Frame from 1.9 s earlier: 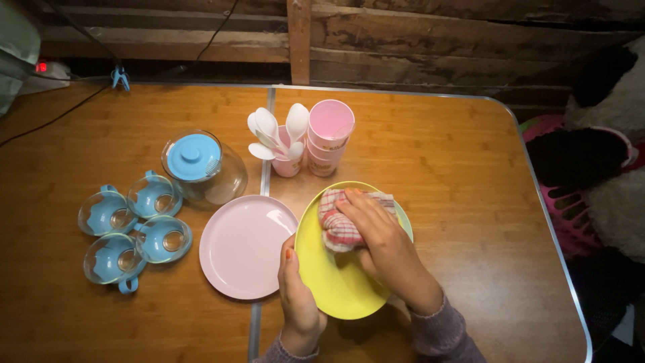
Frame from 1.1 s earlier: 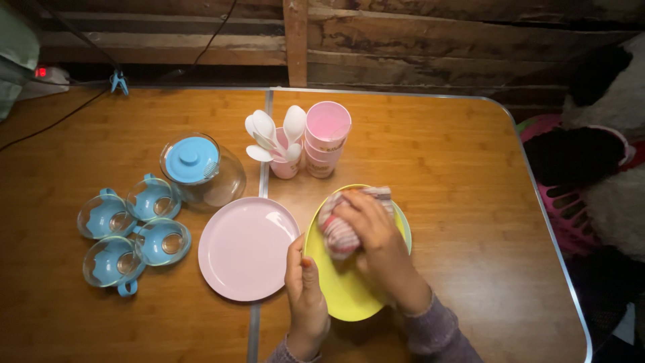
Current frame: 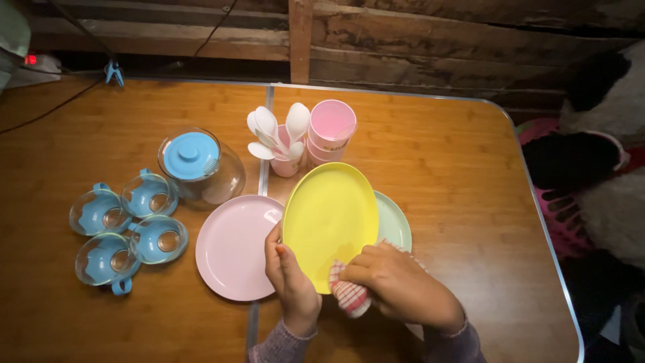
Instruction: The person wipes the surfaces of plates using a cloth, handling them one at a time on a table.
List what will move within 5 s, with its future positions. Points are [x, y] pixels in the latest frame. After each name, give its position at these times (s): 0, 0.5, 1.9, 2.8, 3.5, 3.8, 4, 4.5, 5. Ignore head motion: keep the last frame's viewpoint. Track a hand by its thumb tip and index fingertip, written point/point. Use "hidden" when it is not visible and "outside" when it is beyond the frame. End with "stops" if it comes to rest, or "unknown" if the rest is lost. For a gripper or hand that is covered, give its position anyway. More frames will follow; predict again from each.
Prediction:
yellow plastic plate: [331, 228] [341, 229] [364, 263] [367, 248] [369, 264] [360, 274] [363, 274] [350, 251] [356, 242]
red and white checkered cloth: [360, 282] [407, 205] [372, 219] [406, 208] [417, 203] [373, 218] [376, 223] [382, 222] [400, 224]
left hand: [277, 248]/[290, 220] [286, 232]/[300, 215] [334, 241]/[341, 215] [321, 246]/[324, 222] [327, 242]/[335, 223] [339, 256]/[341, 228] [336, 257]/[341, 230] [302, 259]/[307, 226] [309, 252]/[321, 236]
right hand: [368, 290]/[342, 280] [400, 213]/[399, 188] [387, 246]/[365, 210] [394, 202]/[404, 184] [409, 214]/[428, 177] [357, 246]/[368, 189] [371, 230]/[383, 192] [378, 205]/[388, 182] [393, 207]/[407, 184]

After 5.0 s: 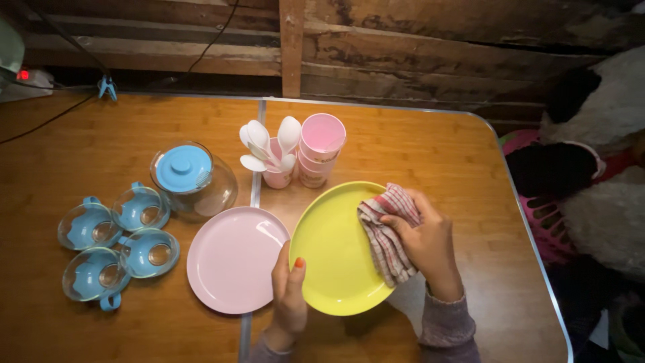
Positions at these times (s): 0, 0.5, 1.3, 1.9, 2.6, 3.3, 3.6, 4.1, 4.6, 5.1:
yellow plastic plate: [347, 249] [351, 265] [350, 287] [329, 252] [350, 267] [341, 272] [322, 254] [322, 236] [319, 235] [298, 218]
red and white checkered cloth: [389, 231] [399, 224] [362, 237] [369, 225] [381, 228] [360, 226] [363, 224] [370, 220] [381, 225] [391, 237]
left hand: [299, 261]/[312, 244] [308, 257]/[322, 242] [328, 272]/[333, 250] [280, 270]/[295, 244] [309, 263]/[305, 229] [303, 270]/[303, 239] [272, 276]/[265, 245] [273, 256]/[266, 230] [268, 247]/[281, 228] [245, 255]/[266, 229]
right hand: [382, 214]/[395, 191] [402, 206]/[407, 187] [352, 241]/[361, 207] [362, 212]/[374, 189] [382, 218]/[384, 191] [358, 226]/[371, 183] [360, 216]/[372, 184] [368, 213]/[379, 182] [384, 211]/[383, 185] [388, 226]/[384, 192]

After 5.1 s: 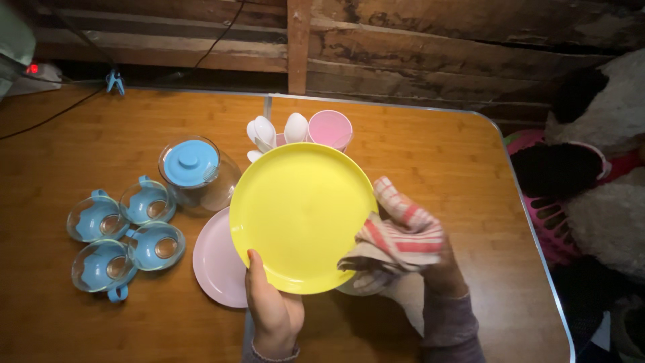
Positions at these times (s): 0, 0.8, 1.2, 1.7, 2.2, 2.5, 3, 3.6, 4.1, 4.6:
yellow plastic plate: [303, 218] [313, 221] [357, 253] [352, 228] [344, 228] [348, 227] [381, 259] [371, 257] [351, 238] [367, 256]
red and white checkered cloth: [395, 238] [366, 257] [443, 258] [458, 205] [359, 234] [341, 269] [412, 228] [403, 230] [350, 261] [385, 242]
left hand: [250, 252]/[271, 228] [268, 248]/[289, 230] [329, 282]/[308, 223] [337, 277]/[342, 258] [336, 287]/[343, 260] [337, 307]/[329, 255] [359, 322]/[366, 288] [356, 315]/[363, 286] [350, 312]/[344, 272] [359, 319]/[366, 292]
right hand: [392, 227]/[389, 194] [356, 262]/[344, 245] [403, 255]/[410, 251] [474, 203]/[456, 175] [342, 298]/[348, 208] [341, 345]/[324, 250] [409, 245]/[410, 198] [400, 276]/[406, 205] [347, 318]/[324, 266] [400, 276]/[372, 225]

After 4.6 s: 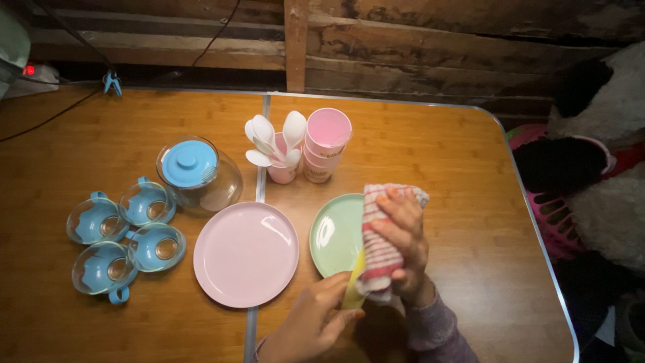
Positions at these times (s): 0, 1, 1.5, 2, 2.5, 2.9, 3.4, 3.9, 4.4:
yellow plastic plate: [368, 252] [354, 245] [360, 249] [360, 239] [358, 242] [370, 260] [366, 297] [342, 264] [347, 257]
red and white checkered cloth: [385, 238] [357, 255] [388, 230] [386, 229] [377, 243] [412, 221] [417, 250] [366, 242] [351, 269]
left hand: [360, 315]/[367, 288] [351, 307]/[357, 277] [357, 319]/[362, 287] [356, 309]/[360, 281] [352, 317]/[358, 285] [350, 337]/[359, 298] outside/[368, 285] [350, 326]/[353, 308] [347, 319]/[352, 284]
right hand: [400, 271]/[372, 220] [356, 313]/[337, 255] [398, 256]/[385, 207] [393, 256]/[391, 196] [361, 295]/[377, 217] [422, 232]/[415, 176] [417, 223]/[404, 220] [361, 275]/[361, 200] [334, 332]/[332, 258]

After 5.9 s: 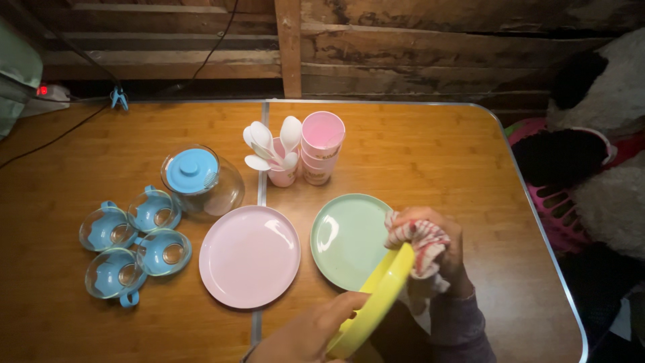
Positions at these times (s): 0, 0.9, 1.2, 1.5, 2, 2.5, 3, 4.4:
yellow plastic plate: [373, 302] [310, 240] [328, 248] [353, 268] [363, 273] [341, 260] [360, 270] [359, 266]
red and white checkered cloth: [420, 250] [331, 272] [352, 259] [389, 231] [396, 224] [349, 267] [389, 244] [409, 233]
left hand: [352, 358]/[370, 306] [319, 312]/[308, 274] [330, 326]/[337, 283] [354, 339]/[364, 290] [355, 342]/[359, 283] [350, 336]/[354, 273] [337, 339]/[359, 270] [352, 312]/[359, 286]
right hand: [436, 218]/[400, 227] [329, 327]/[315, 259] [337, 301]/[342, 231] [375, 247]/[397, 189] [404, 241]/[394, 185] [343, 323]/[341, 255] [377, 273]/[382, 209] [433, 230]/[408, 203]

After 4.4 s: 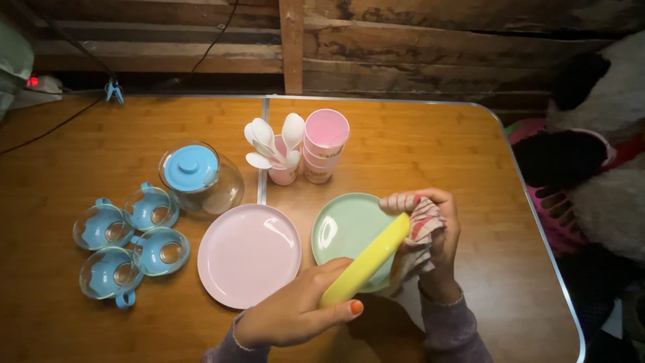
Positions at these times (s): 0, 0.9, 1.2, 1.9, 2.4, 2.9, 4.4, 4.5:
yellow plastic plate: [367, 262] [315, 208] [308, 206] [309, 214] [297, 207] [318, 221] [336, 229] [338, 232]
red and white checkered cloth: [417, 230] [332, 243] [337, 213] [346, 195] [308, 237] [346, 203] [369, 189] [377, 189]
left hand: [360, 309]/[366, 283] [266, 219]/[301, 205] [268, 227]/[303, 209] [264, 226]/[292, 207] [246, 225]/[279, 204] [275, 233]/[304, 212] [296, 246]/[320, 231] [296, 254]/[321, 240]
right hand: [442, 227]/[415, 199] [308, 304]/[319, 238] [323, 252]/[334, 191] [329, 224]/[345, 172] [293, 311]/[286, 237] [323, 256]/[338, 182] [338, 236]/[371, 163] [351, 227]/[388, 157]

